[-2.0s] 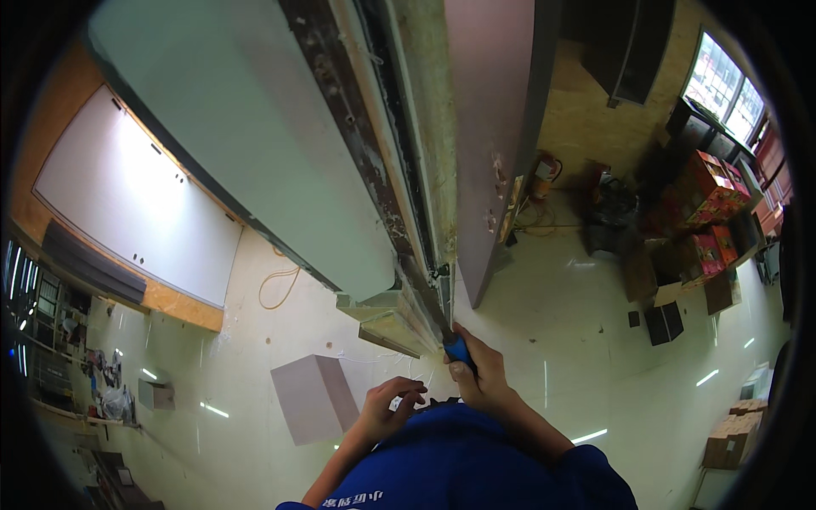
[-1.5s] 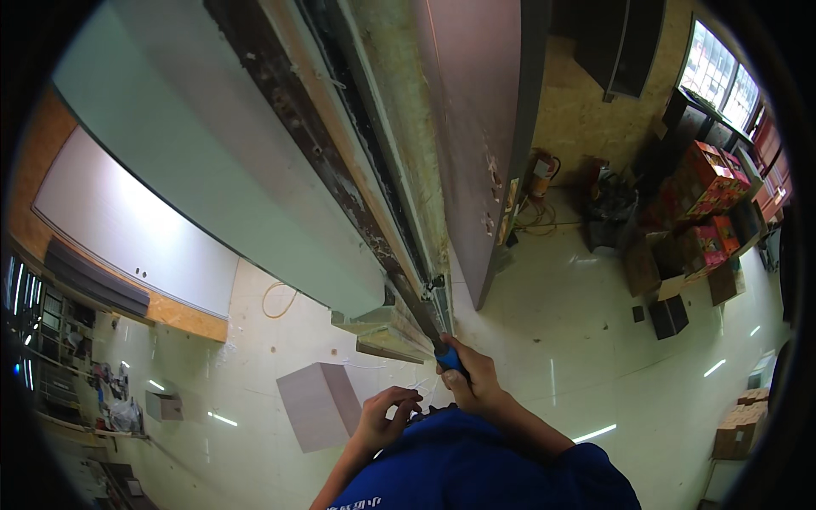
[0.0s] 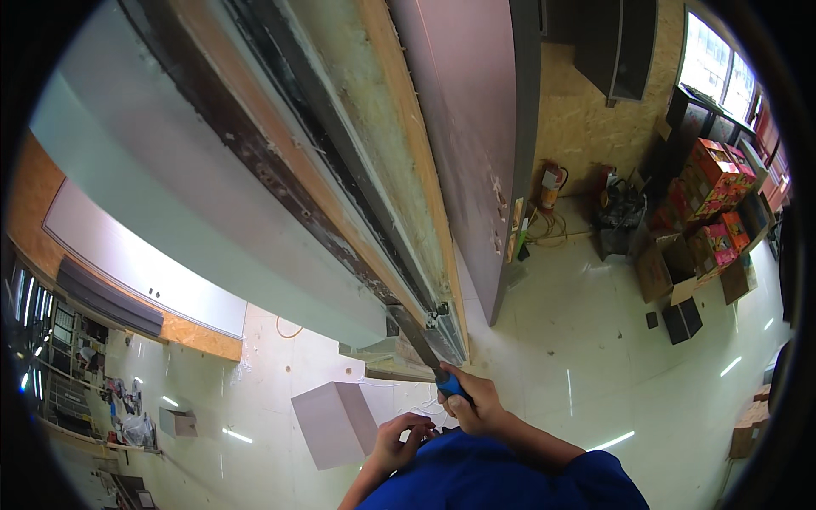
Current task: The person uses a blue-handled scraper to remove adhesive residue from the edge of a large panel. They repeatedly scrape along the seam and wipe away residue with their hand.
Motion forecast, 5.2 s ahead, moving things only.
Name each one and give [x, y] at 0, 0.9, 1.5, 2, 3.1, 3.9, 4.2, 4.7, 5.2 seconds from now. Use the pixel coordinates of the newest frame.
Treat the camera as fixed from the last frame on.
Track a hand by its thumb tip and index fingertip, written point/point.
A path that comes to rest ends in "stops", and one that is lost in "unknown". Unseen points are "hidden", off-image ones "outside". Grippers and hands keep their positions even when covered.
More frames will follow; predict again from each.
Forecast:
blue-handled scraper: [430, 356] [419, 359] [404, 350] [419, 357] [420, 364] [412, 358] stops
right hand: [447, 398]/[440, 365] [436, 404]/[424, 370] [429, 393]/[417, 357] [437, 399]/[425, 367] [434, 409]/[430, 371] [427, 407]/[423, 368] [427, 404]/[424, 368] [422, 408]/[419, 370] [430, 397]/[426, 360]

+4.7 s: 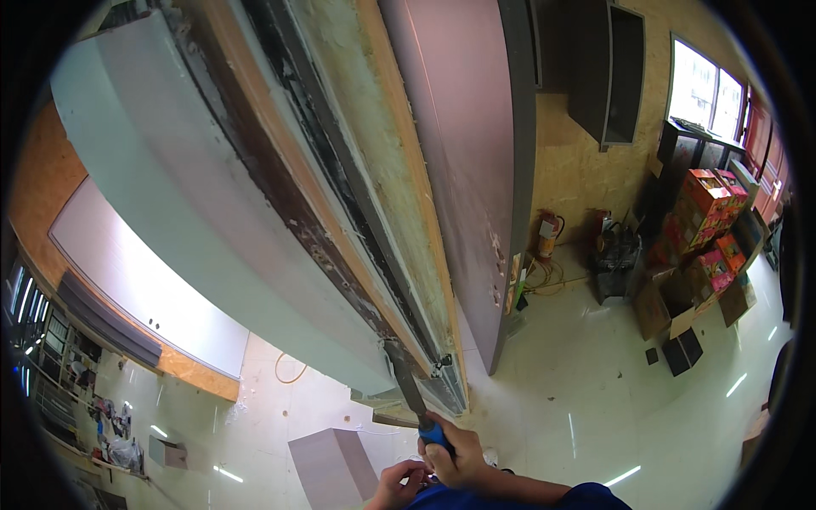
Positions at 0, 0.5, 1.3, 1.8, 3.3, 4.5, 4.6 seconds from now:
blue-handled scraper: [416, 402] [419, 404] [418, 400] [430, 410] [423, 414] [430, 412] [430, 412]
left hand: [422, 471]/[427, 468] [428, 470]/[433, 469] [425, 465]/[430, 464] [424, 457]/[429, 455] [426, 472]/[433, 469] [435, 480]/[442, 478] [433, 480]/[439, 477]
right hand: [426, 450]/[424, 415] [434, 439]/[430, 405] [438, 443]/[435, 405] [445, 453]/[438, 419] [439, 455]/[436, 419] [444, 441]/[434, 416] [442, 443]/[434, 416]

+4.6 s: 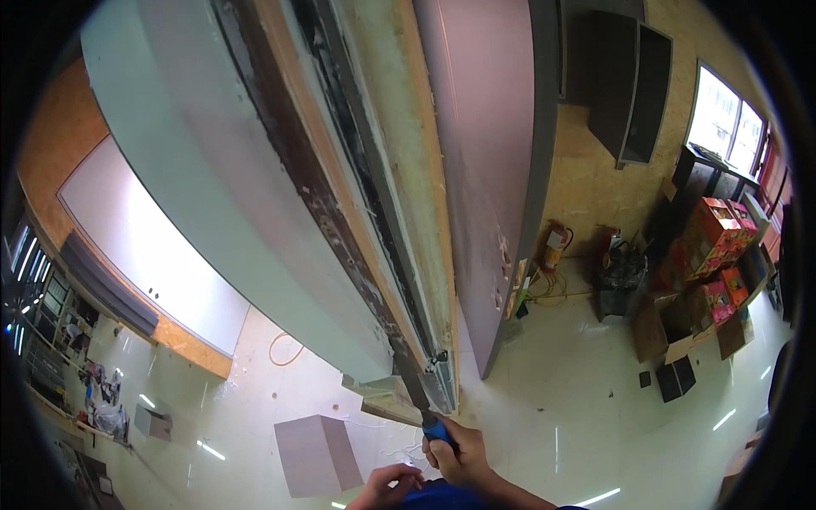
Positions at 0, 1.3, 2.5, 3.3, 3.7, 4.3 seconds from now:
blue-handled scraper: [422, 404] [419, 391] hidden [290, 437] [267, 431] [281, 438]
left hand: [416, 473]/[423, 471] [423, 466]/[430, 464] [393, 437]/[395, 416] [306, 449]/[317, 438] [279, 444]/[288, 439] [292, 452]/[300, 447]
right hand: [430, 436]/[425, 408] [430, 428]/[431, 394] [431, 444]/[423, 408] [424, 349]/[439, 318] [443, 349]/[443, 334] [483, 332]/[479, 355]

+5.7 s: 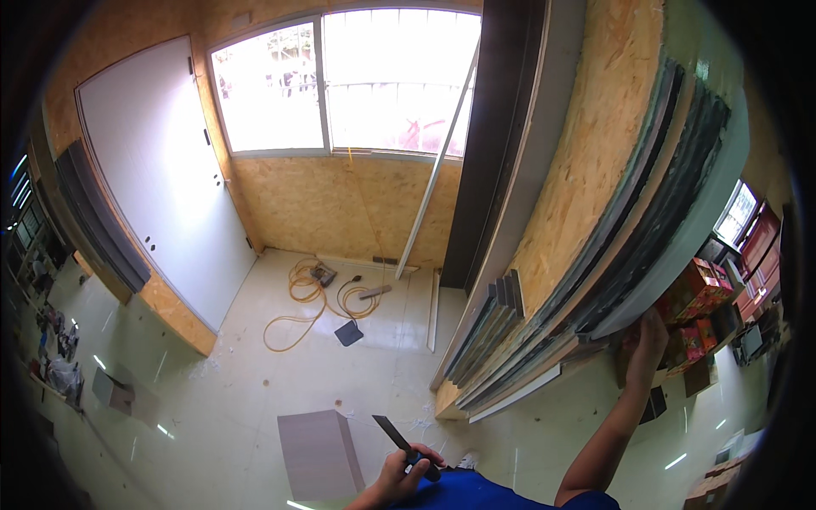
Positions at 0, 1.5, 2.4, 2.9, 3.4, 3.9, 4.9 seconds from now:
blue-handled scraper: [407, 448] [409, 454] [414, 450] [409, 451] [408, 452] [409, 453] [426, 439]
left hand: [427, 460]/[434, 457] [430, 464]/[438, 466] [435, 461]/[442, 462] [429, 461]/[437, 462] [428, 463]/[436, 465] [428, 463]/[437, 466] [450, 446]/[452, 436]
right hand: [653, 310]/[636, 321] [658, 299]/[653, 287] [664, 289]/[652, 291] [705, 286]/[698, 275] [736, 278]/[732, 271] [747, 306]/[746, 295] [451, 465]/[442, 436]

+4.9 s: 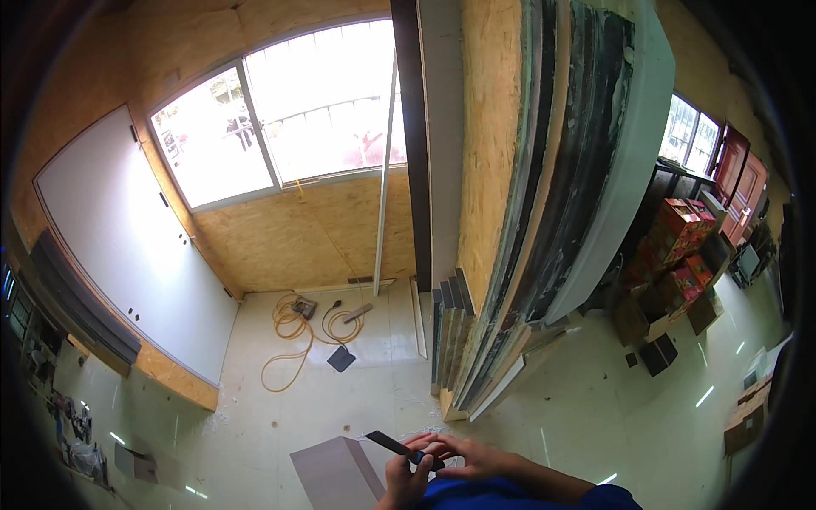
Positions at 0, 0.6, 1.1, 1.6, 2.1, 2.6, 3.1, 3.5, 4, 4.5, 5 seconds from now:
blue-handled scraper: [407, 451] [417, 433] [465, 420] [454, 417] [574, 368] [627, 356] [630, 355] [622, 355] [631, 352] [712, 319] [640, 300]
left hand: [431, 455]/[432, 445] [435, 445]/[438, 431] [444, 458]/[451, 451] [443, 473]/[447, 459] [452, 471]/[459, 461] outside outside outside outside [401, 480]/[410, 488] [460, 449]/[460, 459]
right hand: [439, 472]/[425, 446] [446, 469]/[446, 445] [494, 433]/[495, 403] [482, 429]/[481, 414] [590, 402]/[575, 377] [619, 397]/[601, 377] [617, 397]/[603, 380] [613, 398]/[596, 380] [620, 394]/[604, 376] [684, 370]/[668, 356] [638, 353]/[636, 326]

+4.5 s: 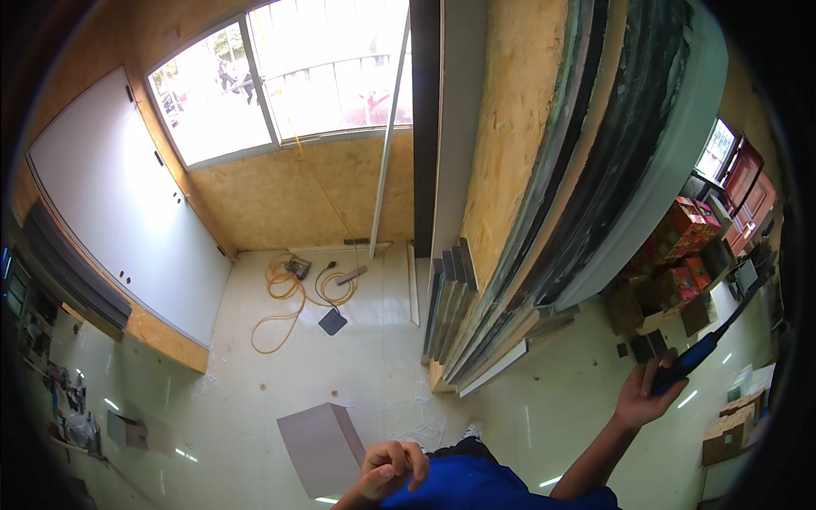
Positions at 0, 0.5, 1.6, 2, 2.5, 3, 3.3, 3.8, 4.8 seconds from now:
blue-handled scraper: [719, 330] [649, 295] [553, 346] [549, 353] [553, 345] [562, 338] [569, 337] [581, 336] [567, 333]
left hand: [387, 466]/[397, 475] [452, 436]/[451, 446] [534, 384]/[529, 394] [539, 388]/[534, 396] [544, 389]/[540, 397] [539, 394]/[537, 402] [539, 395]/[537, 404] [534, 395]/[531, 404] [518, 396]/[516, 405]
right hand: [685, 378]/[671, 360] [641, 351]/[641, 322] [584, 374]/[567, 356] [582, 377]/[562, 365] [584, 371]/[565, 355] [594, 366]/[572, 346] [602, 367]/[578, 344] [619, 367]/[592, 345] [587, 374]/[595, 338]

